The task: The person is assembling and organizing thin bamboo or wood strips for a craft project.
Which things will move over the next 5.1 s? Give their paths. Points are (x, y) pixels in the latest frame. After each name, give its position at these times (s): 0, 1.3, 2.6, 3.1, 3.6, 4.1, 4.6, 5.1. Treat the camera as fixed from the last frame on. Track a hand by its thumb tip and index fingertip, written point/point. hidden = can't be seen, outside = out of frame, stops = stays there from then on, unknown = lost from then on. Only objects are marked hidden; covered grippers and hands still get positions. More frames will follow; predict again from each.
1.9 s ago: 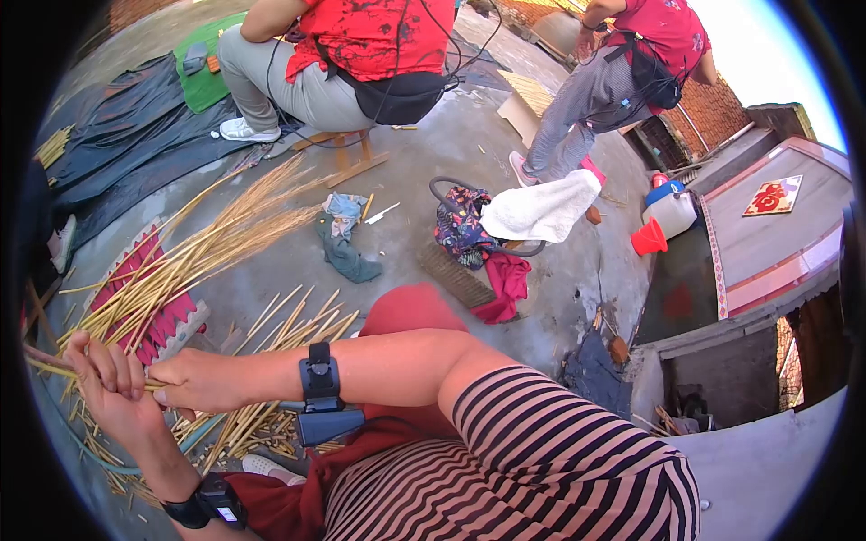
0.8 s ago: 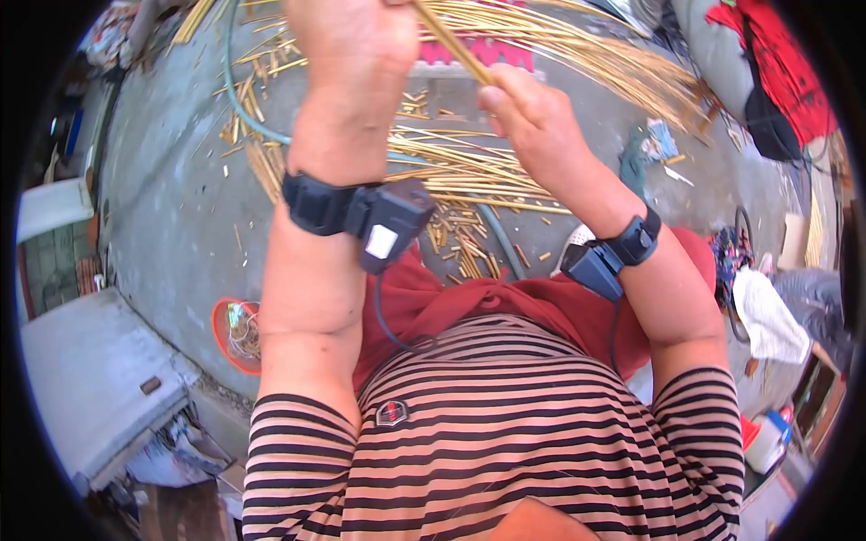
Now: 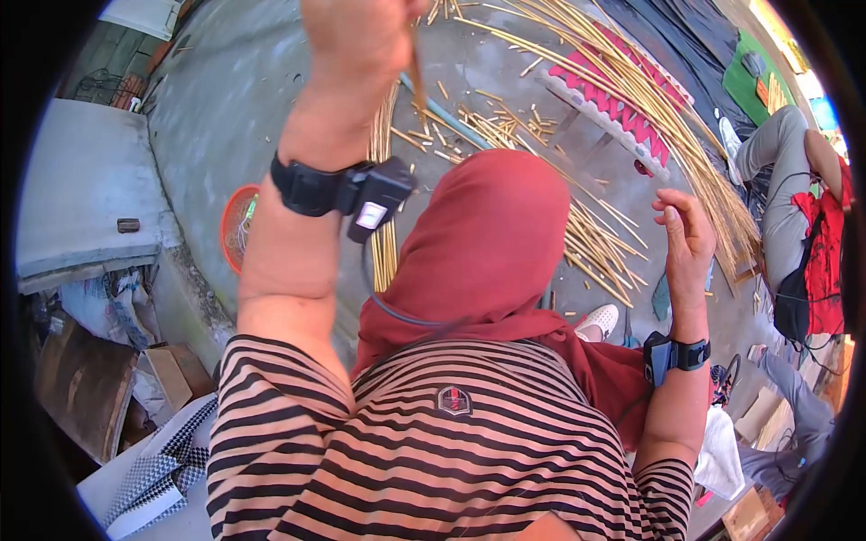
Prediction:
thick yellow stalk: hidden hidden hidden hidden hidden hidden (551, 234) (554, 257)
left hand: outside (403, 228)/(392, 218) (382, 241)/(373, 242) (391, 190)/(391, 198) (653, 116)/(654, 108) (652, 142)/(655, 131) (545, 236)/(547, 231) (528, 230)/(534, 228)
right hand: (669, 205)/(664, 195) (622, 222)/(621, 212) (629, 220)/(626, 214) (640, 223)/(640, 216) (668, 241)/(674, 237) (699, 245)/(700, 232) (727, 312)/(734, 298) (720, 293)/(724, 281)

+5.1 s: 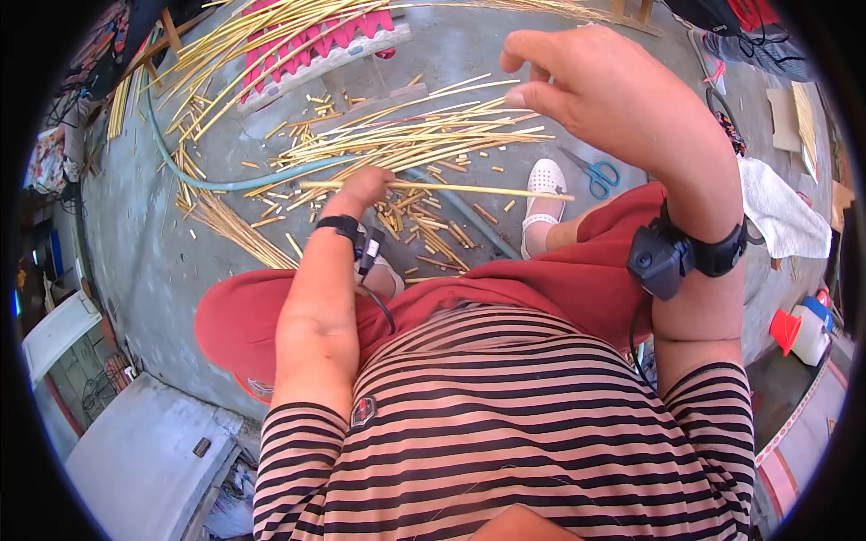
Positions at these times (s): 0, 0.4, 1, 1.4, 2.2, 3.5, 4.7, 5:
thick yellow stalk: (433, 187) (345, 94) (660, 88) (641, 93) outside outside (151, 72) (128, 32)
pair of thin stalks: hidden hidden hidden (454, 121) (201, 16) (299, 7) hidden hidden
left hand: (387, 194)/(391, 185) (350, 141)/(365, 126) (440, 138)/(442, 130) (450, 129)/(457, 122) unknown
right hand: (525, 86)/(521, 63) (399, 133)/(429, 92) unknown

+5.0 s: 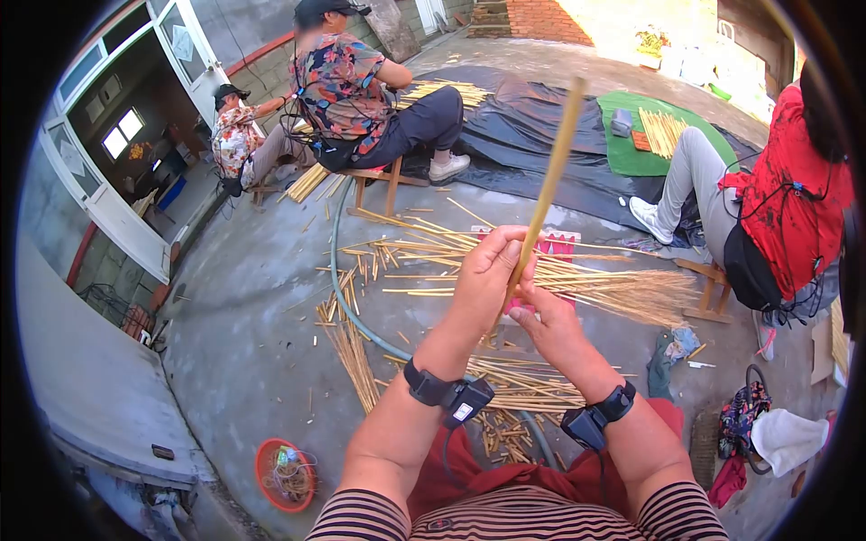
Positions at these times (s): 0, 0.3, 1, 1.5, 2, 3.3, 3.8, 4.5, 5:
thick yellow stalk: (524, 260) (442, 285) (486, 279) (463, 278) (474, 265) (483, 292) (512, 301) (548, 272) (578, 247)
left hand: (516, 239)/(530, 235) (493, 276)/(480, 280) (470, 259)/(492, 265) (448, 252)/(460, 254) (440, 243)/(469, 248) (434, 249)/(458, 254) (453, 260)/(485, 267) unknown
right hand: (520, 308)/(518, 291) (555, 312)/(556, 284) (525, 323)/(523, 322) (503, 342)/(495, 354) (530, 321)/(534, 323) (521, 341)/(513, 340) (540, 325)/(542, 319) unknown

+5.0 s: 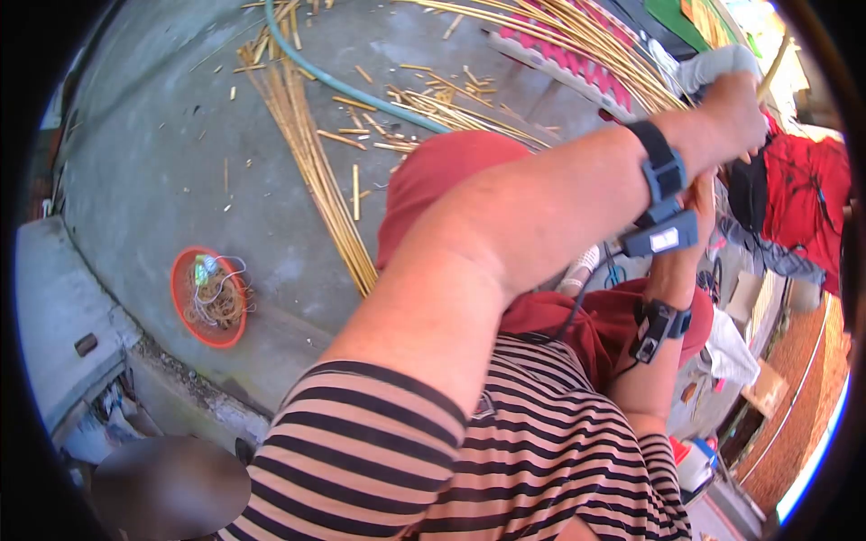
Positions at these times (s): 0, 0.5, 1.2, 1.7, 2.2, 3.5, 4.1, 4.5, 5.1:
thick yellow stalk: (765, 84) hidden hidden hidden hidden (734, 122) (675, 158) (675, 166) (691, 152)
left hand: (765, 119)/(756, 113) (780, 75)/(775, 99) (749, 29)/(747, 36) (751, 47)/(748, 53) (783, 70)/(780, 77) unknown
right hand: (705, 169)/(685, 157) (684, 198)/(668, 186) (673, 109)/(669, 102) (674, 103)/(673, 95) (692, 113)/(689, 105) (728, 141)/(723, 132) (673, 173)/(664, 158) (674, 179)/(667, 168) (682, 169)/(676, 163)

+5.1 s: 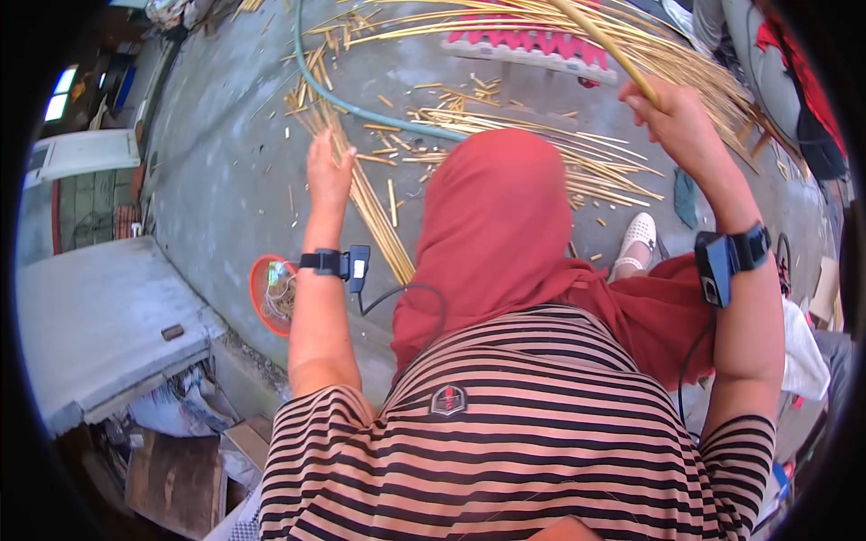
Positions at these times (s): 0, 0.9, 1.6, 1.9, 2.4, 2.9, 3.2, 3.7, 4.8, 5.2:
thick yellow stalk: (636, 77) (608, 100) (569, 92) (528, 72) (734, 93) (747, 115) (719, 123) (646, 198) (686, 204) (705, 220)
small bunch of tasseled stalks: (372, 210) (359, 189) (280, 149) (351, 41) (395, 68) (329, 192) (314, 141) stops
long thin stalk: hidden hidden hidden hidden hidden hidden hidden hidden (823, 150) (837, 224)
left hand: (354, 156)/(339, 142) (391, 241)/(387, 246) (333, 224)/(325, 218) (381, 185)/(357, 155) (393, 205)/(379, 182) (380, 259)/(364, 253) (404, 130)/(386, 113) outside (736, 50)/(752, 54) (790, 148)/(809, 167)
right hand: (630, 101)/(625, 97) (617, 121)/(615, 118) (573, 109)/(566, 108) (497, 106)/(488, 92) (700, 67)/(680, 80) (720, 78)/(700, 60) (683, 102)/(663, 93) (637, 184)/(633, 159) (623, 182)/(630, 179) (651, 191)/(659, 192)

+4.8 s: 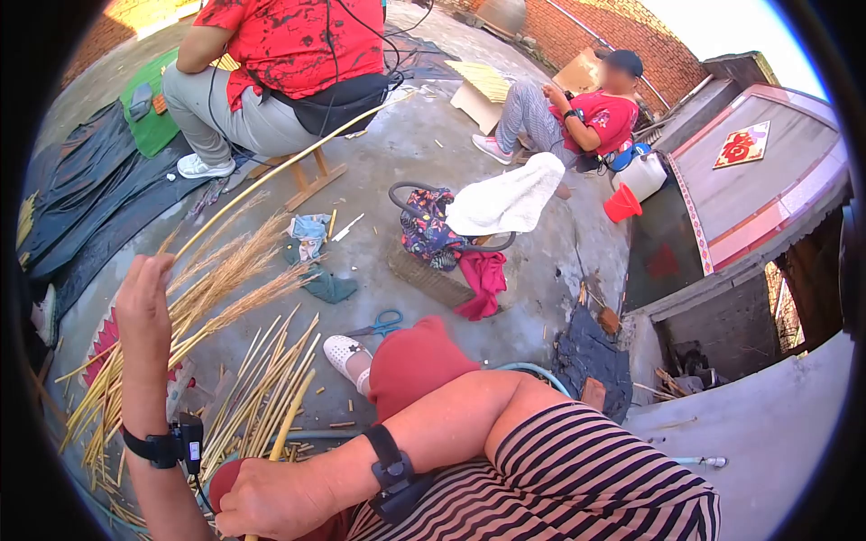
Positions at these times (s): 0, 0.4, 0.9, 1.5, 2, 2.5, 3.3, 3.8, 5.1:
thick yellow stalk: (275, 457) (287, 452) (286, 460) (262, 529) (161, 443) (134, 488) (174, 500) hidden (141, 485)
long thin stalk: (284, 165) (367, 168) (358, 191) (127, 319) hidden hidden hidden hidden hidden
left hand: (160, 280)/(165, 260) (264, 236)/(289, 209) (239, 233)/(253, 217) (92, 393)/(89, 374) (71, 434)/(74, 402) unknown
right hand: (250, 537)/(248, 527) (255, 532)/(255, 527) (266, 535)/(262, 526) outside (162, 471)/(166, 478) (145, 484)/(150, 486) (147, 470)/(147, 474) (157, 409)/(142, 383) (150, 479)/(161, 482)

